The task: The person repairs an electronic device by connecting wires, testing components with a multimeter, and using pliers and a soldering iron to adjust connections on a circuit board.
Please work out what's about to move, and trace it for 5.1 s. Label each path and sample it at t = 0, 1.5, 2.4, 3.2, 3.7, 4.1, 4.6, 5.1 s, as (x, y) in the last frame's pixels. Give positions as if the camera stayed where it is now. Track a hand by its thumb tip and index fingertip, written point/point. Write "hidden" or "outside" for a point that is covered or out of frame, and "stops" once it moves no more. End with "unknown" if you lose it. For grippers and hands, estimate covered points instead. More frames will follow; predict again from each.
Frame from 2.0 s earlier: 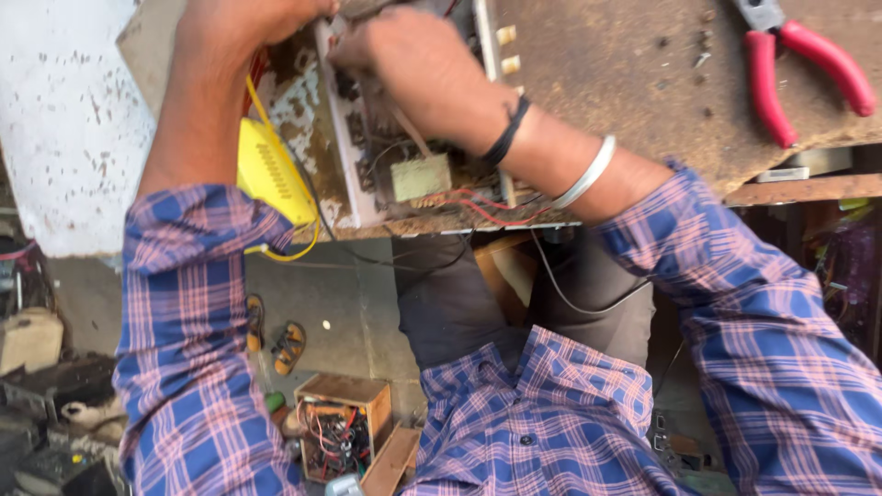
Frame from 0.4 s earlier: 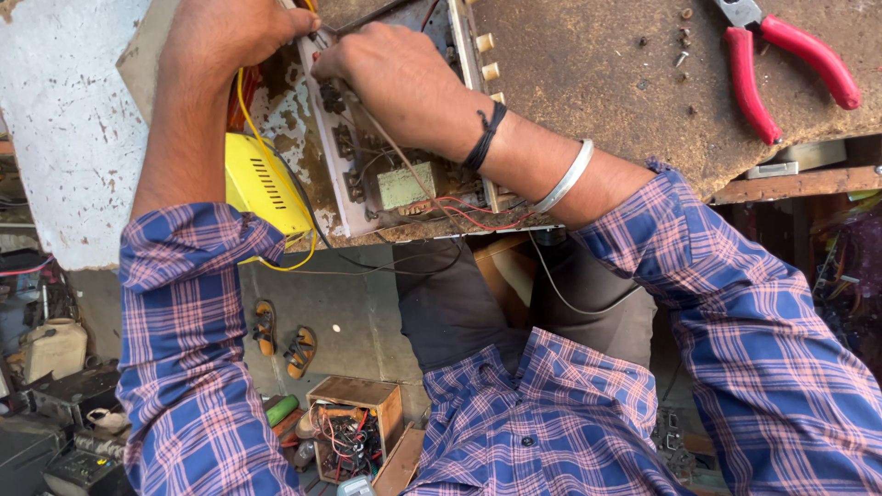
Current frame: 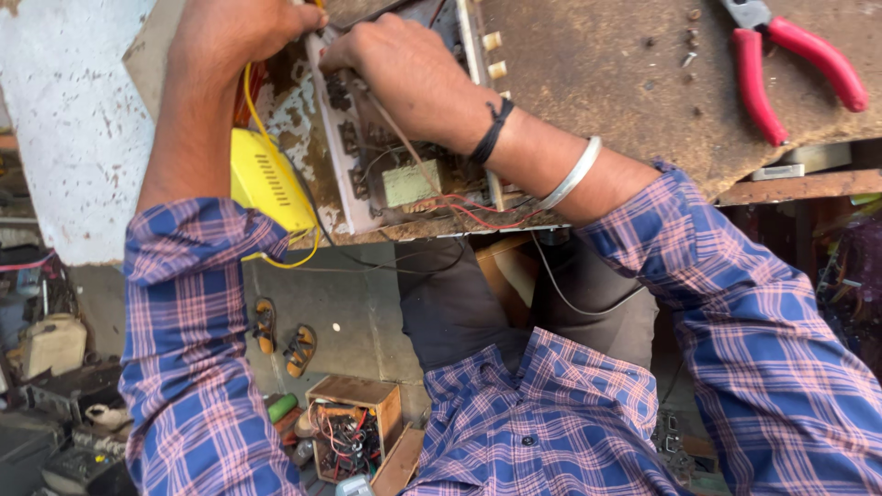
yellow wire lead: hidden (252, 125) (257, 128) (259, 137) (261, 137) (267, 140) (271, 134) (270, 128)
right hand: (356, 79)/(330, 65) (350, 101)/(324, 66) (352, 57)/(330, 48) (337, 61)/(330, 53) (301, 48)/(306, 63) (323, 41)/(315, 54) (314, 44)/(315, 49) (302, 32)/(309, 40)

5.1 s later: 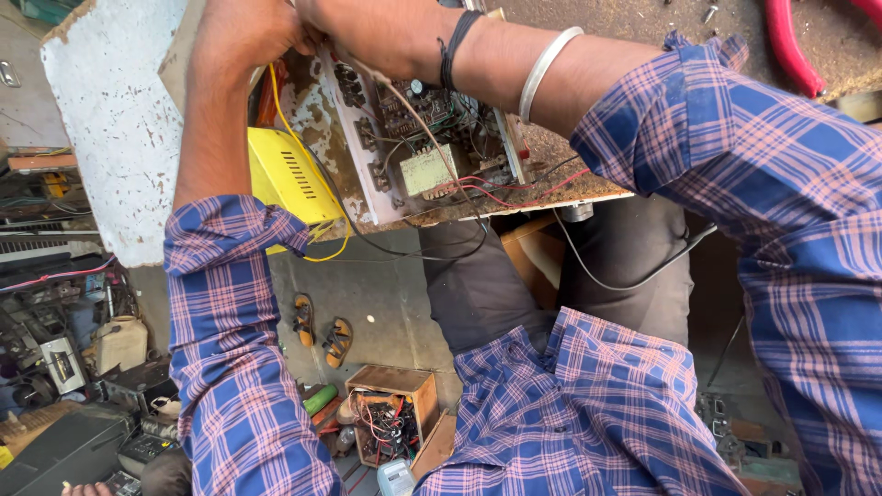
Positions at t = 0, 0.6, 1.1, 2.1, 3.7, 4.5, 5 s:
yellow wire lead: (287, 127) (284, 130) (279, 115) (271, 111) (304, 139) hidden hidden
thin brown wire: (429, 134) (408, 151) (426, 182) (403, 214) (424, 186) (444, 273) (490, 287)
left hand: (310, 41)/(305, 21) (314, 35)/(313, 12) (320, 20)/(313, 8) (321, 27)/(315, 9) (320, 35)/(313, 15) unknown
right hand: (308, 30)/(316, 38) (321, 54)/(313, 41) (331, 91)/(328, 70) (320, 101)/(323, 80) (345, 100)/(327, 73) (299, 175)/(281, 172) (399, 254)/(371, 239)

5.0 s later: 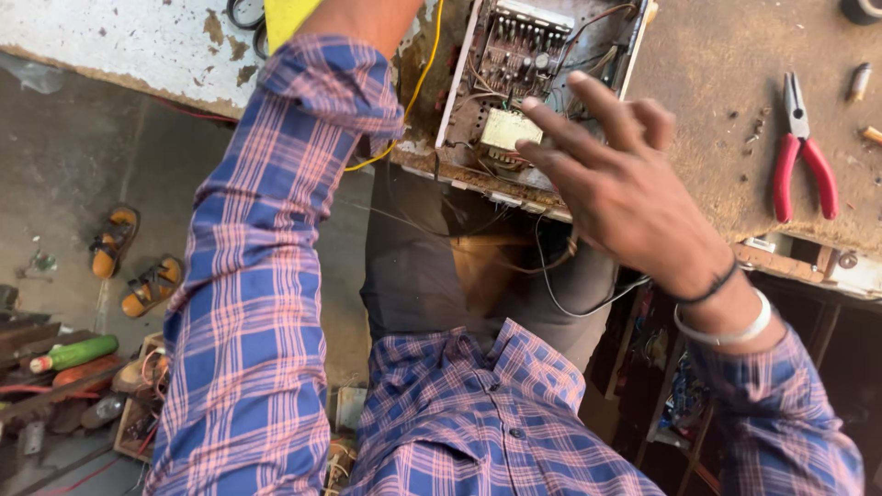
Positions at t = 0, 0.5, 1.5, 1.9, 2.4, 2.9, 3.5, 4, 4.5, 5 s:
open amplifier chassis with circuit board: (540, 76) (540, 76) (540, 76) (540, 76) (540, 76) (540, 76) (540, 76) (569, 108) (588, 149) (596, 169)
yellow wire lead: hidden (331, 170) (386, 199) (383, 188) (381, 207) (364, 207) (318, 183) stops
thin brown wire: (510, 259) (584, 314) (453, 328) (453, 328) (453, 328) (453, 328) (453, 328) (453, 328) hidden hidden
right hand: (540, 171)/(511, 144) (715, 259)/(751, 215) (685, 304)/(682, 307) (594, 302)/(590, 297) (527, 304)/(524, 295) (610, 298)/(603, 285) (570, 199)/(598, 155) (530, 207)/(564, 153) (531, 248)/(561, 217) (538, 259)/(565, 237)

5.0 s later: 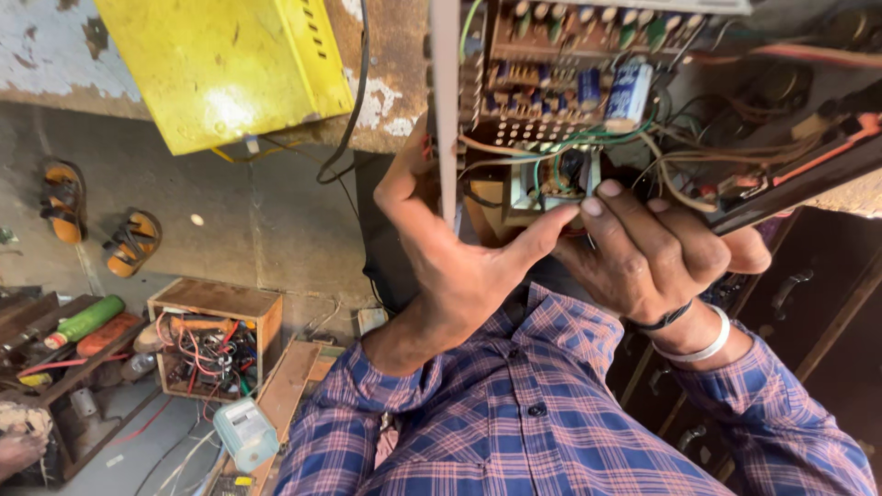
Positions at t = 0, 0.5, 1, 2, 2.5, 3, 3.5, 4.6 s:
open amplifier chassis with circuit board: (627, 90) (626, 108) (599, 122) (584, 130) (589, 131) (566, 135) (582, 142) (580, 134)
left hand: (562, 225)/(432, 154) (539, 218)/(433, 169) (532, 223)/(428, 185) (537, 231)/(439, 190) (548, 225)/(448, 186) (542, 217)/(435, 184) (545, 220)/(442, 188) (542, 222)/(444, 186)
right hand: (552, 228)/(589, 205) (544, 236)/(591, 197) (545, 238)/(614, 195) (565, 243)/(627, 203) (601, 204)/(628, 205) (613, 228)/(639, 214) (587, 236)/(630, 220) (600, 230)/(638, 216)

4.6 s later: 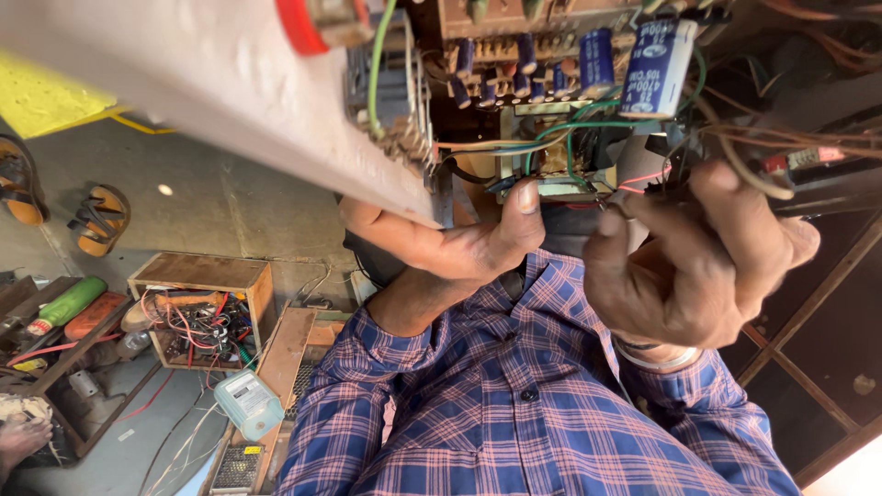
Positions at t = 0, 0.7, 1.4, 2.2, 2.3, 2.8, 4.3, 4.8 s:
open amplifier chassis with circuit board: (565, 83) (549, 79) (550, 74) (557, 78) (560, 79) (558, 61) (571, 80) (569, 72)
left hand: (519, 198)/(392, 162) (514, 189)/(382, 158) (522, 185)/(382, 150) (517, 191)/(388, 164) (521, 190)/(389, 159) (513, 186)/(381, 149) (516, 158)/(385, 108) (516, 152)/(378, 114)
right hand: (591, 203)/(638, 186) (600, 202)/(631, 188) (596, 187)/(620, 186) (581, 197)/(612, 197) (616, 209)/(643, 217) (644, 211)/(658, 203) (650, 129)/(642, 119) (640, 151)/(616, 135)

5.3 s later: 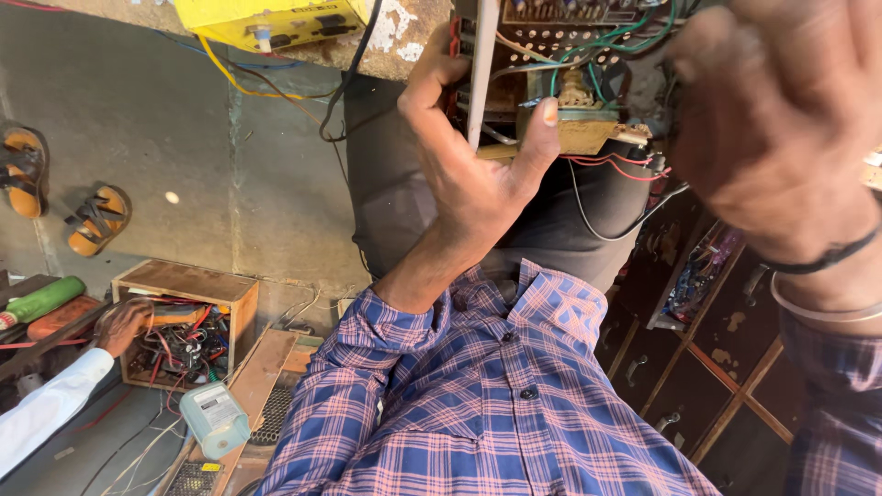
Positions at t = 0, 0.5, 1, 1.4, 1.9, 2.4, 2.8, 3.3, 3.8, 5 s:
open amplifier chassis with circuit board: (606, 41) (585, 29) (588, 45) (571, 45) (626, 51) (633, 8) (633, 8) (633, 8) (633, 8) hidden
thin brown wire: hidden hidden hidden hidden (488, 275) (488, 275) (427, 278) (476, 247) stops
orange multimeter: (172, 316) (172, 316) (172, 316) (172, 316) (172, 316) (172, 316) (172, 316) (172, 316) (172, 316) (470, 277)
left hand: (553, 113)/(457, 60) (580, 145)/(459, 42) (580, 147)/(461, 47) (578, 138)/(450, 38) (589, 72)/outside (501, 125)/(418, 41) (238, 250)/(226, 246) (209, 321)/(207, 323) (149, 341)/(167, 333) (406, 288)/(394, 226)
right hand: (678, 87)/(659, 61) (589, 137)/(530, 89) (608, 112)/(578, 55) (581, 96)/(588, 36) (834, 140)/(840, 119) (613, 219)/(615, 212) (501, 264)/(500, 255) (546, 246)/(548, 236) (553, 244)/(551, 235) (558, 296)/(553, 284)

